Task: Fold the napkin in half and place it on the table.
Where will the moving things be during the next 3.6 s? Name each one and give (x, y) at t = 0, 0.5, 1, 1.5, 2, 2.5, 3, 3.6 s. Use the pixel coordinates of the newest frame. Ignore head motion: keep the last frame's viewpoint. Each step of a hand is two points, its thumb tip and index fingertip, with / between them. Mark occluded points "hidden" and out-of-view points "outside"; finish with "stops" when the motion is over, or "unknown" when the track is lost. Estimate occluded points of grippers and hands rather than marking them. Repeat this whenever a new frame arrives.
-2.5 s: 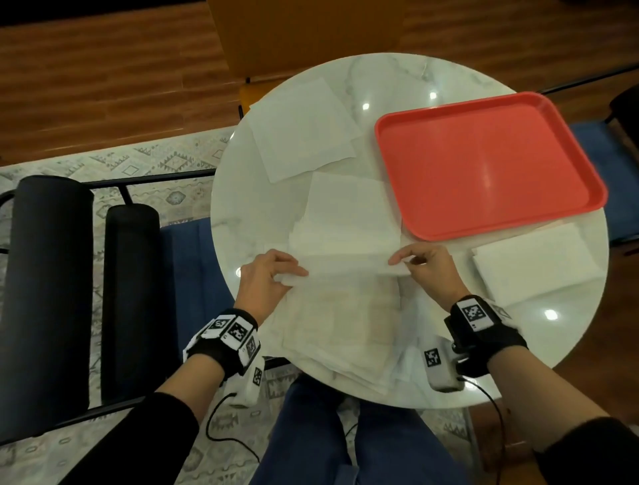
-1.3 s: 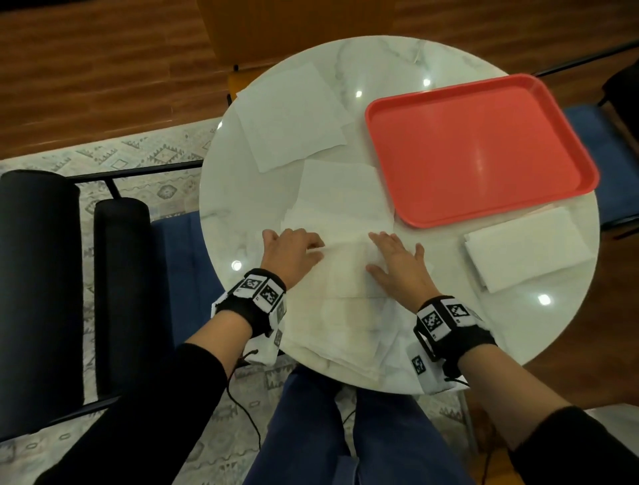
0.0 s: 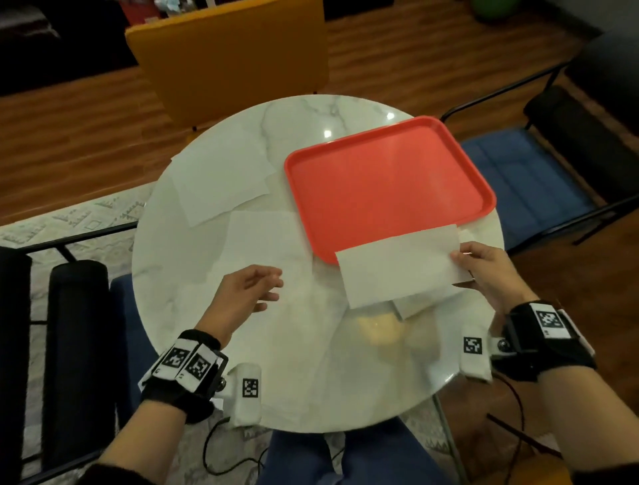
white paper napkin: (401, 265) (430, 272) (438, 271) stops
white paper napkin: (268, 245) (268, 245) (268, 245) (267, 249) (248, 296) (215, 306) (273, 302) (276, 323)
left hand: (276, 276)/(280, 272) (159, 432)/(167, 429) outside (140, 450)/(150, 447) (191, 281)/(197, 287) (167, 299)/(185, 284) (206, 302)/(212, 293) (180, 306)/(204, 291)
right hand: (452, 253)/(448, 254) (477, 255)/(477, 253) (311, 288)/(304, 273) (295, 303)/(293, 300) (190, 335)/(196, 330) (244, 268)/(253, 263) (292, 288)/(298, 284) (327, 298)/(304, 284)

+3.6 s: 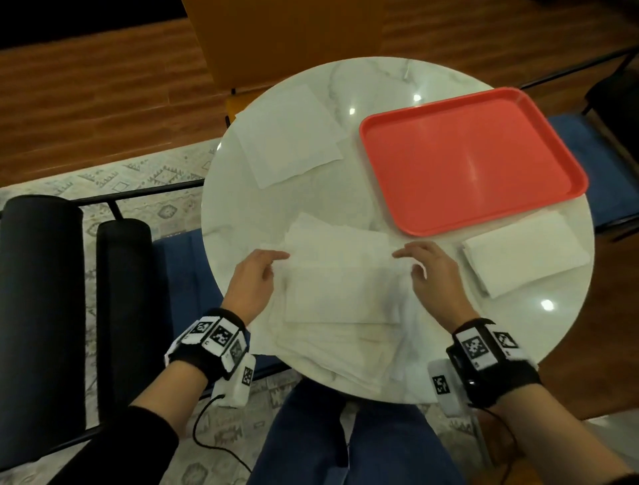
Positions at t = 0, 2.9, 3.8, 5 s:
white paper napkin: (341, 294) (526, 247) stops
white paper napkin: hidden (333, 294) (337, 291) (338, 282)

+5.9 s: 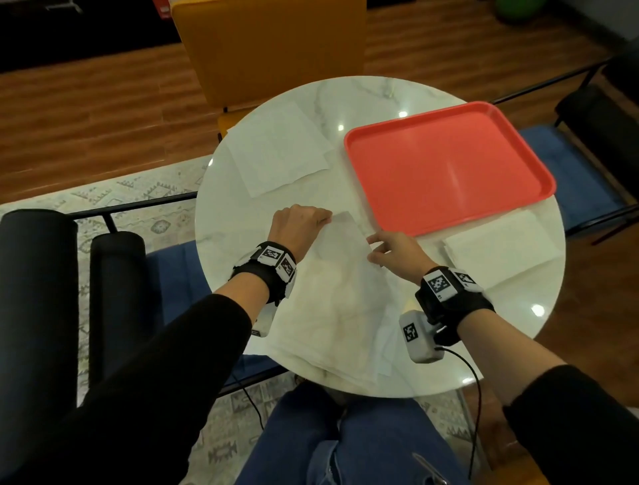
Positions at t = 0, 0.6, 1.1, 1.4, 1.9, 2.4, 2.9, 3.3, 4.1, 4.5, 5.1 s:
white paper napkin: (337, 280) (340, 237) (344, 271) (342, 275) (348, 298) (336, 300) (351, 297) (361, 301) (499, 248) (493, 251) (506, 246)
left hand: (325, 214)/(328, 216) (315, 185)/(314, 190) (287, 240)/(286, 242) (289, 261)/(285, 258) (275, 293)/(295, 291) (337, 303)/(324, 269) (338, 287)/(325, 262) (351, 282)/(347, 284) (443, 238)/(449, 234) (313, 339)/(314, 335) (277, 448)/(283, 445)
right hand: (369, 256)/(366, 243) (364, 251)/(366, 246) (381, 245)/(379, 243) (386, 255)/(384, 244) (416, 280)/(398, 274) (342, 300)/(341, 271) (376, 299)/(382, 268) (390, 293)/(383, 263) (537, 231)/(539, 232) (540, 228)/(540, 233) (459, 228)/(446, 225)

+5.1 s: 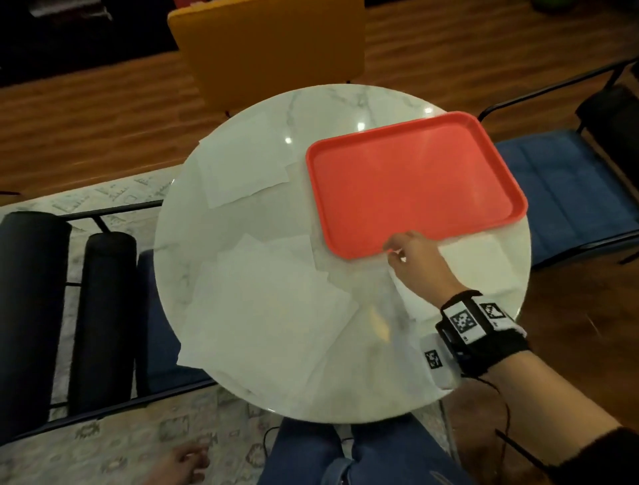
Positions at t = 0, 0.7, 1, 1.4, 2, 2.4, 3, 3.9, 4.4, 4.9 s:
white paper napkin: (280, 305) (280, 305) (277, 303) (276, 300) (278, 297) (273, 290) (265, 253) (291, 312) (285, 320) (295, 320)
left hand: (204, 454)/(210, 452) (145, 476)/(151, 478) (138, 454)/(146, 456) (137, 421)/(144, 419) (249, 284)/(237, 264) (231, 258)/(224, 249) (217, 259)/(213, 230) (239, 304)/(242, 299) (255, 302)/(258, 276) (271, 328)/(266, 287)
right hand: (393, 254)/(383, 249) (291, 282)/(300, 267) (291, 283)/(306, 264) (296, 266)/(299, 266) (293, 271)/(295, 268) (299, 277)/(306, 261) (248, 242)/(255, 229) (339, 299)/(328, 297) (317, 288)/(314, 267) (318, 323)/(331, 294)

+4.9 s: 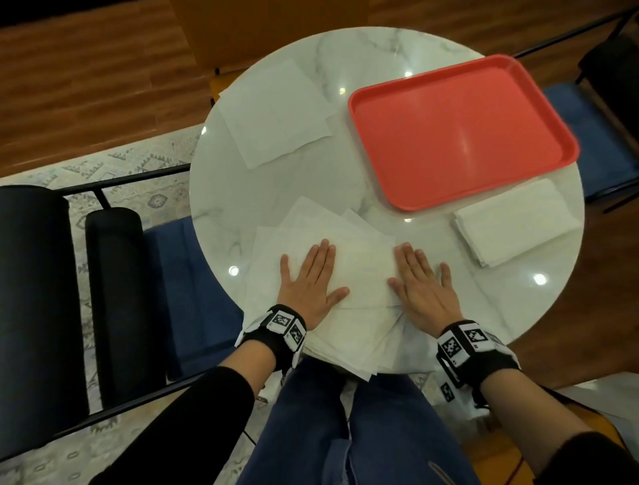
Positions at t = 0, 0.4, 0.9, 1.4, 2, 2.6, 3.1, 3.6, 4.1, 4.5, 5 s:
white paper napkin: (361, 279) (365, 278) (469, 231) (509, 221) (520, 220) stops
white paper napkin: hidden hidden hidden hidden (334, 286) (340, 277) (336, 263) (355, 242) (350, 275) (353, 283) (353, 297)
left hand: (346, 286)/(331, 247) (345, 248)/(345, 244) (417, 220)/(420, 218) (277, 341)/(282, 337) (273, 414)/(276, 416) (229, 449)/(233, 448) (216, 382)/(221, 376) (302, 238)/(299, 221) (314, 243)/(312, 239) (305, 294)/(314, 287) (272, 295)/(306, 287)
right hand: (392, 278)/(399, 248) (395, 278)/(400, 239) (521, 219)/(515, 221) (564, 205)/(561, 208) (533, 175)/(527, 161) (348, 235)/(355, 221) (346, 225)/(353, 221) (402, 203)/(407, 197) (395, 235)/(393, 231) (404, 282)/(398, 278) (438, 290)/(409, 278)

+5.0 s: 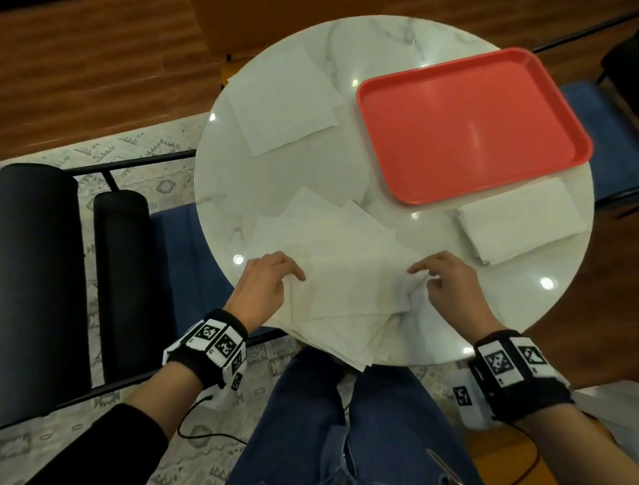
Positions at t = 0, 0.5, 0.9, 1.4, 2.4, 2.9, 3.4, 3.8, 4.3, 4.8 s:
white paper napkin: (351, 288) (345, 287) (356, 285) (385, 273) (507, 221) (525, 216) stops
white paper napkin: hidden hidden hidden hidden hidden (354, 267) (348, 271) (343, 242) (350, 259) (352, 277)
left hand: (270, 281)/(304, 275) (340, 281)/(330, 247) (341, 281)/(332, 244) (402, 248)/(403, 248) (266, 385)/(268, 381) (258, 407)/(263, 406) (229, 422)/(236, 421) (278, 277)/(247, 227) (311, 242)/(307, 237) (312, 238)/(314, 233)
right hand: (437, 285)/(408, 272) (359, 285)/(361, 253) (392, 281)/(401, 250) (428, 266)/(431, 263) (567, 203)/(569, 195) (399, 221)/(390, 212) (369, 232)/(376, 226) (365, 226)/(375, 217) (381, 220)/(375, 204) (393, 232)/(389, 229)

